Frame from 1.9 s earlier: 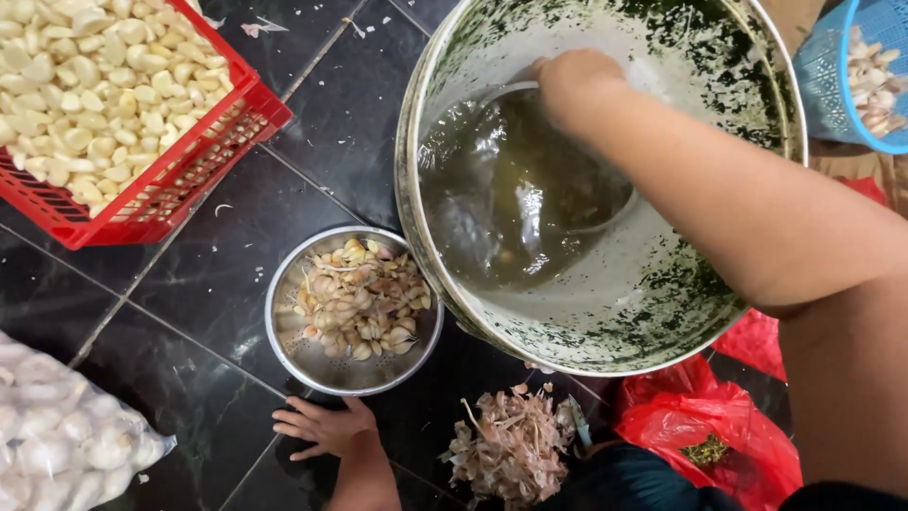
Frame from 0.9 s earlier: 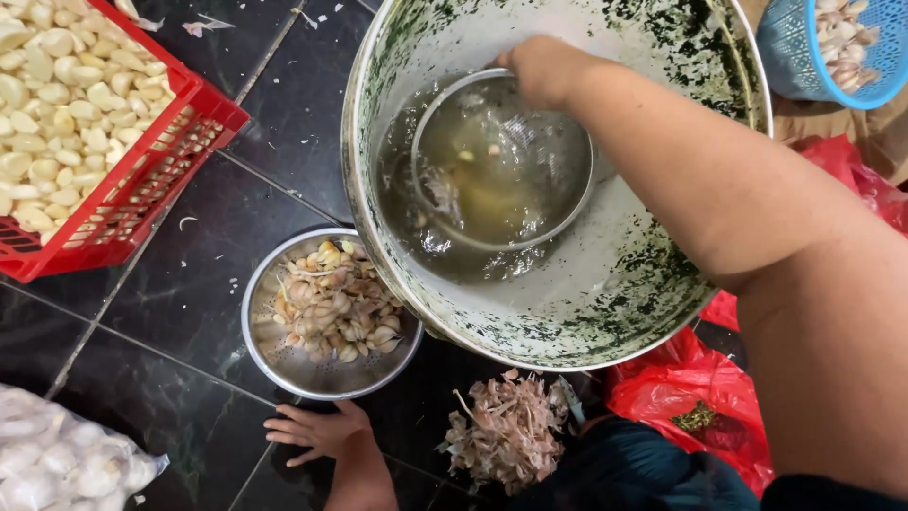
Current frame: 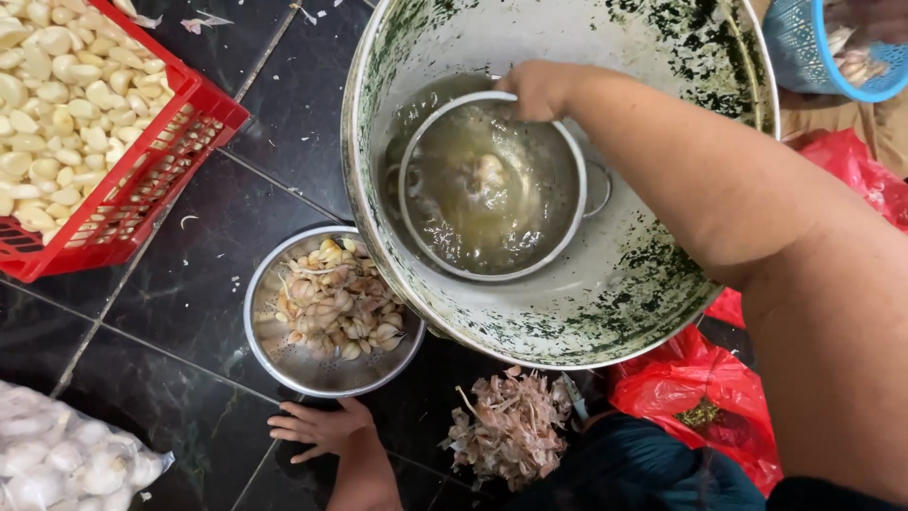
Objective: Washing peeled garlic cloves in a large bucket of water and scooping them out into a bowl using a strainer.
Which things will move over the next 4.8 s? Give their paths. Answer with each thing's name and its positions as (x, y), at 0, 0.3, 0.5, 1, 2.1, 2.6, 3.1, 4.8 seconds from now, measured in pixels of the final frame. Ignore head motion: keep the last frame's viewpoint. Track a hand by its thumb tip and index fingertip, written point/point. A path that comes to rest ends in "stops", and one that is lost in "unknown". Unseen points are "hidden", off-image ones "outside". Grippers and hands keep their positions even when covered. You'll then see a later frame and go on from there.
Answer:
round metal strainer with loop handles: (491, 186) (516, 169) (541, 161) (489, 165) hidden (604, 118) (634, 122) hidden
left hand: (337, 395)/(282, 408) (338, 395)/(281, 410) (337, 395)/(282, 410) (337, 389)/(282, 403) (340, 390)/(286, 405) (337, 385)/(281, 402) (340, 380)/(284, 399) (340, 376)/(285, 395)
right hand: (509, 123)/(499, 114) (546, 104)/(496, 77) (567, 76)/(508, 74) (535, 107)/(519, 99) unknown

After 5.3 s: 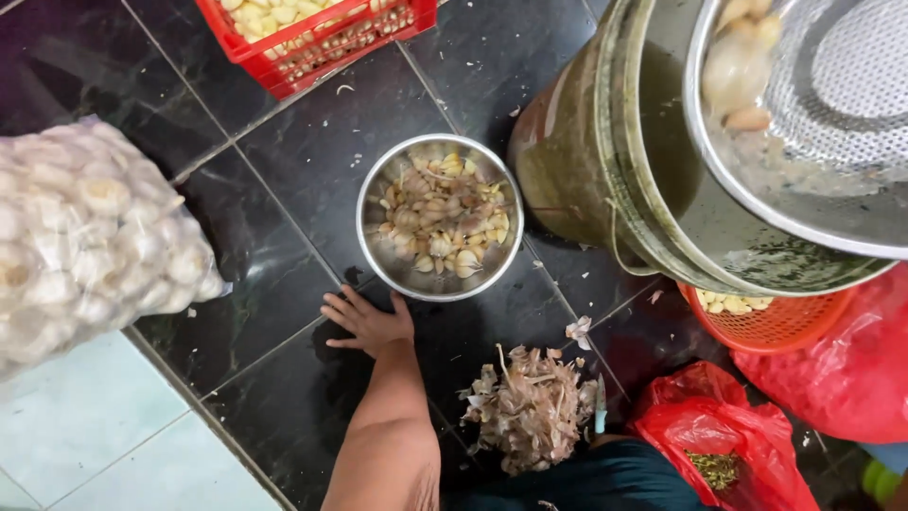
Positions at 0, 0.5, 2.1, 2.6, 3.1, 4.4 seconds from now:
round metal strainer with loop handles: hidden hidden (878, 74) (659, 126) (643, 169) (603, 185)
left hand: (394, 293)/(342, 286) (398, 292)/(346, 285) (395, 294)/(341, 286) (391, 301)/(340, 291) (387, 309)/(337, 294) (384, 313)/(337, 295)

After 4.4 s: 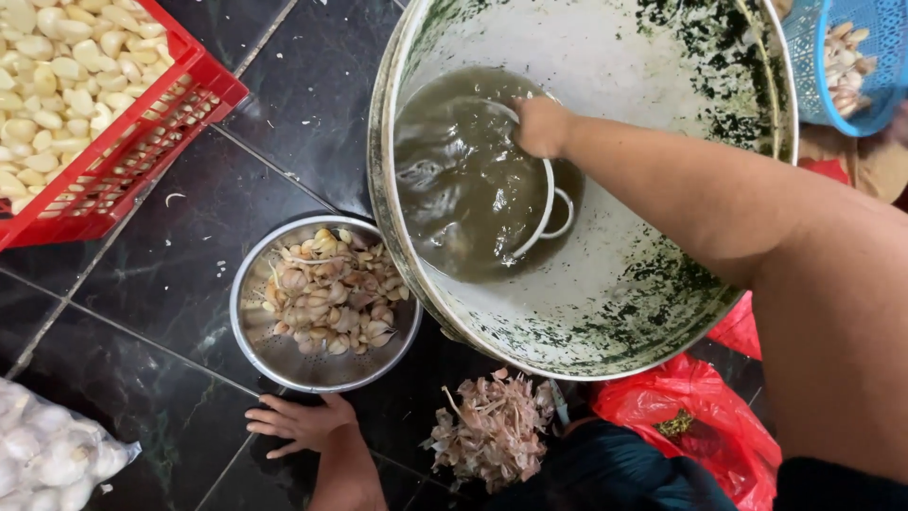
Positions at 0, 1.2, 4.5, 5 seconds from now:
round metal strainer with loop handles: (490, 182) (524, 163) hidden hidden
left hand: (321, 393)/(262, 401) (322, 391)/(261, 401) (321, 363)/(262, 383) (322, 364)/(264, 383)
right hand: (525, 133)/(519, 131) (517, 85)/(516, 89) unknown

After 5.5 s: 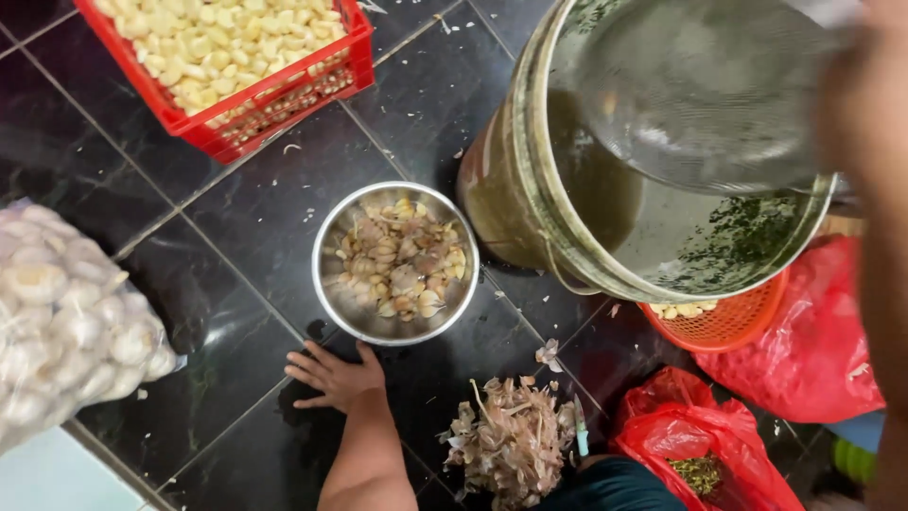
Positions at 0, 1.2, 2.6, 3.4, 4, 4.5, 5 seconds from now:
round metal strainer with loop handles: hidden (549, 211) (556, 191) (580, 161) (617, 138) (654, 114) (667, 87)
left hand: (361, 345)/(303, 347) (353, 362)/(300, 354) (358, 357)/(303, 351) (356, 354)/(302, 349) (351, 339)/(297, 340) (358, 342)/(306, 341) (372, 318)/(369, 330)

